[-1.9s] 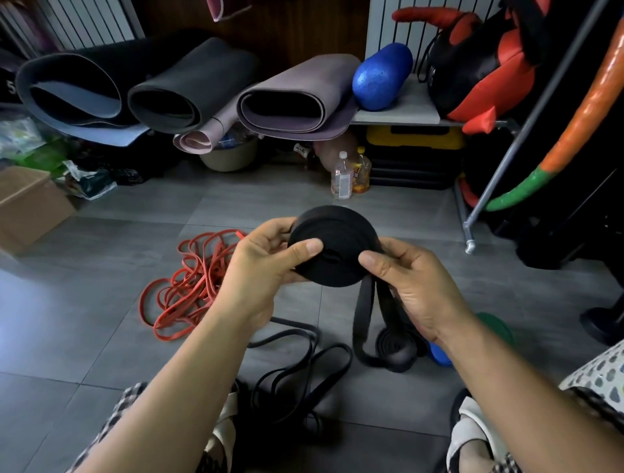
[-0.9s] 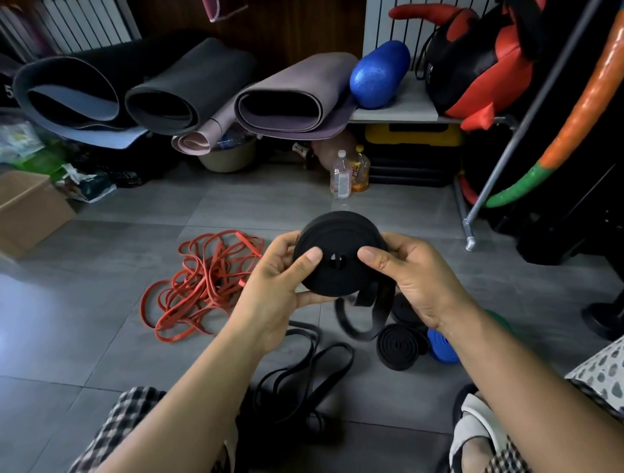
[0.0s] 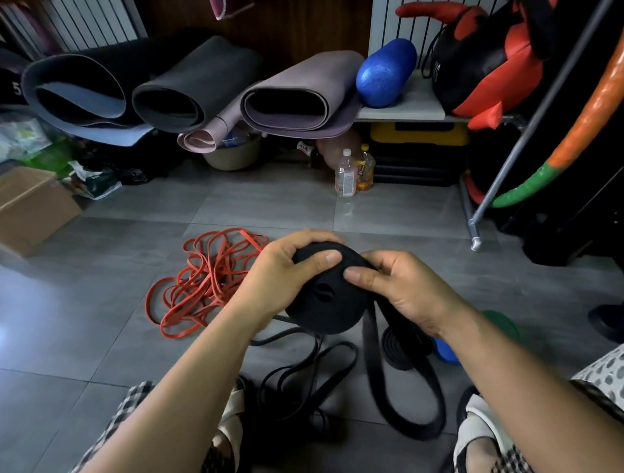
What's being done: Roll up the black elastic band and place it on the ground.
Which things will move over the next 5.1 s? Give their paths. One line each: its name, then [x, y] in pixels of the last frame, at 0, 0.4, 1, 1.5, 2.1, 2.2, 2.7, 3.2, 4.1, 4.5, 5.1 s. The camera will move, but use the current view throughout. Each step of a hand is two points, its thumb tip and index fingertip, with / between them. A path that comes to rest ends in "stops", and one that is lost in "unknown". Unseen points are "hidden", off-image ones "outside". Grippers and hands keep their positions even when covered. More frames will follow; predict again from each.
black elastic band: [328, 290] [284, 248] [257, 240] [270, 246] [322, 274] [323, 272] [333, 264] [353, 292] [367, 270] [364, 281] [364, 279]
left hand: [340, 251]/[345, 234] [272, 205]/[279, 198] [243, 197]/[247, 190] [261, 205]/[266, 197] [335, 242]/[341, 223] [335, 238]/[339, 222] [316, 221]/[318, 216] [365, 237]/[358, 259] [339, 232]/[354, 247] [346, 230]/[353, 240] [332, 248]/[339, 255]
right hand: [344, 270]/[335, 269] [383, 320]/[372, 310] [438, 254]/[416, 256] [426, 253]/[428, 280] [350, 267]/[341, 248] [354, 264]/[344, 252] [367, 249]/[345, 243] [371, 267]/[361, 258] [394, 235]/[376, 244] [390, 238]/[365, 243] [413, 266]/[407, 275]

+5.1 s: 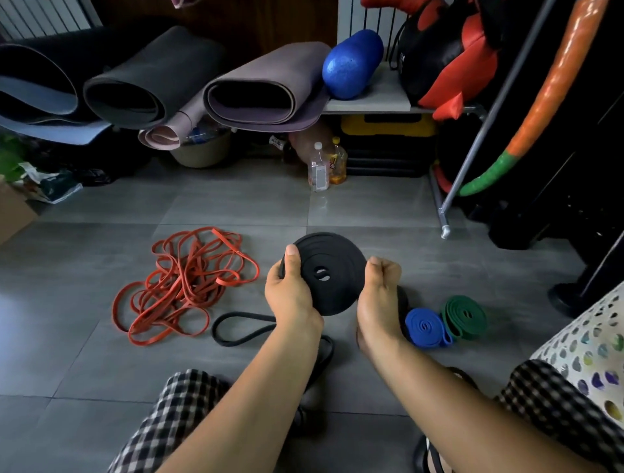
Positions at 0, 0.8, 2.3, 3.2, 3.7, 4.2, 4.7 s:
black elastic band: [325, 273] [357, 312] [389, 294] [387, 295] [387, 295] [387, 295] hidden
black elastic band: [255, 332] [255, 332] [255, 332] [290, 360] [287, 332] [307, 256] [306, 275]
left hand: [293, 244]/[302, 250] [345, 310]/[336, 310] [382, 299]/[372, 278] [297, 352]/[299, 340] [288, 333]/[289, 315] [301, 284]/[302, 266] [303, 283]/[301, 272]
right hand: [374, 258]/[368, 267] [376, 316]/[378, 309] [397, 309]/[411, 309] [327, 352]/[327, 342] [286, 322]/[280, 310] [288, 268]/[293, 238] [306, 293]/[308, 274]

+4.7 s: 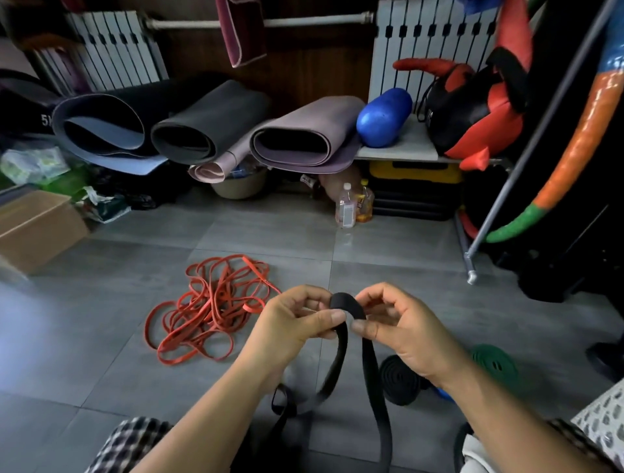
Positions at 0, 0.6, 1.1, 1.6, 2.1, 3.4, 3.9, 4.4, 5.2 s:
black elastic band: [345, 307] [356, 305] [370, 310] [367, 300] [377, 308] [371, 305] [379, 313] [379, 276] [372, 274]
left hand: [343, 315]/[342, 304] [341, 289]/[332, 284] [369, 323]/[374, 306] [362, 308]/[359, 289] [367, 306]/[366, 294] [363, 298]/[373, 303] [371, 315]/[376, 298] [370, 286]/[376, 273] [360, 283]/[367, 264]
right hand: [345, 324]/[348, 306] [349, 314]/[352, 300] [365, 314]/[363, 299] [367, 306]/[356, 277] [368, 310]/[361, 289] [359, 320]/[362, 283] [372, 319]/[366, 305] [381, 295]/[373, 279] [378, 297]/[371, 279]

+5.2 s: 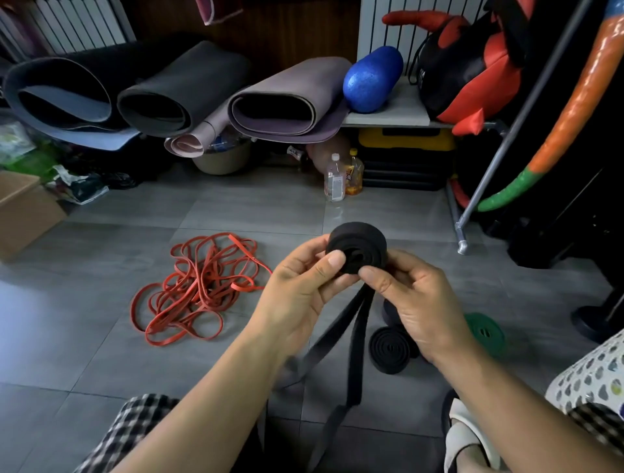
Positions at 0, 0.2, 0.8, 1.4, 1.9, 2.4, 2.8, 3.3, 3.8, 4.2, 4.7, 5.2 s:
black elastic band: [357, 248] [359, 274] [361, 278] [362, 255] [363, 254] [359, 283] [348, 274] [358, 261] [361, 263] [360, 249] [353, 287] [354, 245]
left hand: [341, 258]/[350, 237] [347, 280]/[352, 244] [353, 284]/[359, 248] [345, 265]/[348, 245] [349, 266]/[350, 243] [339, 286]/[337, 245] [335, 284]/[343, 258] [349, 277]/[346, 250] [340, 267]/[337, 242] [339, 257]/[338, 236] [336, 284]/[346, 262] [336, 258]/[340, 242]
right hand: [361, 272]/[354, 253] [359, 289]/[361, 282] [359, 289]/[360, 275] [366, 271]/[364, 250] [377, 275]/[370, 248] [362, 293]/[358, 280] [362, 287]/[359, 258] [371, 270]/[366, 255] [372, 273]/[368, 242] [375, 270]/[369, 243] [354, 295]/[351, 271] [372, 264]/[363, 243]

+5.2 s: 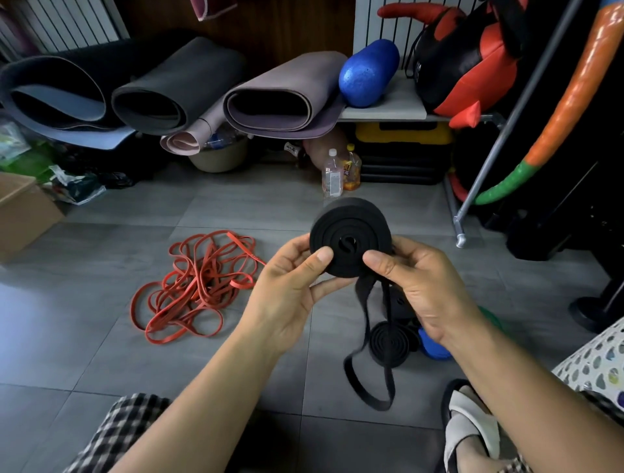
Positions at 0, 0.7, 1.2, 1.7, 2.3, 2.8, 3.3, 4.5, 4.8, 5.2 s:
black elastic band: [350, 238] [339, 244] [340, 265] [335, 237] [331, 242] [339, 273] [330, 236] [343, 248] [344, 281] [350, 245]
left hand: [332, 252]/[336, 236] [326, 250]/[329, 227] [327, 269]/[331, 243] [322, 247]/[326, 232] [312, 245]/[311, 229] [327, 284]/[323, 248] [308, 239]/[312, 224] [319, 255]/[322, 251] [324, 268]/[327, 257] [325, 255]/[331, 252]
right hand: [368, 256]/[359, 236] [361, 256]/[350, 231] [352, 271]/[348, 241] [358, 248]/[348, 226] [361, 258]/[349, 238] [353, 267]/[347, 256] [367, 252]/[357, 232] [370, 239]/[360, 227] [361, 263]/[356, 241] [385, 223]/[363, 226]

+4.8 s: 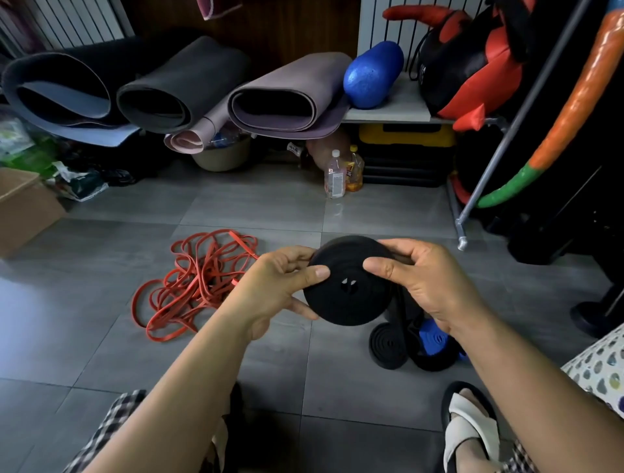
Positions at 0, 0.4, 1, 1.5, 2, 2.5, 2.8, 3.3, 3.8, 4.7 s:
black elastic band: [349, 281] [355, 245] [354, 268] [390, 269] [407, 273] [406, 299] stops
left hand: [329, 268]/[332, 257] [331, 255]/[336, 253] [375, 307]/[353, 271] [393, 304]/[378, 273] [407, 276]/[398, 278] [400, 300]/[392, 304] [398, 298]/[381, 292] [397, 298]/[384, 287] stops
right hand: [366, 264]/[362, 242] [391, 224]/[368, 227] [388, 236]/[369, 243] [416, 267]/[411, 252] [416, 271]/[421, 273] [417, 297]/[423, 293] [416, 302]/[427, 297] [405, 324]/[424, 302] [406, 324]/[422, 314] [405, 322]/[423, 317]

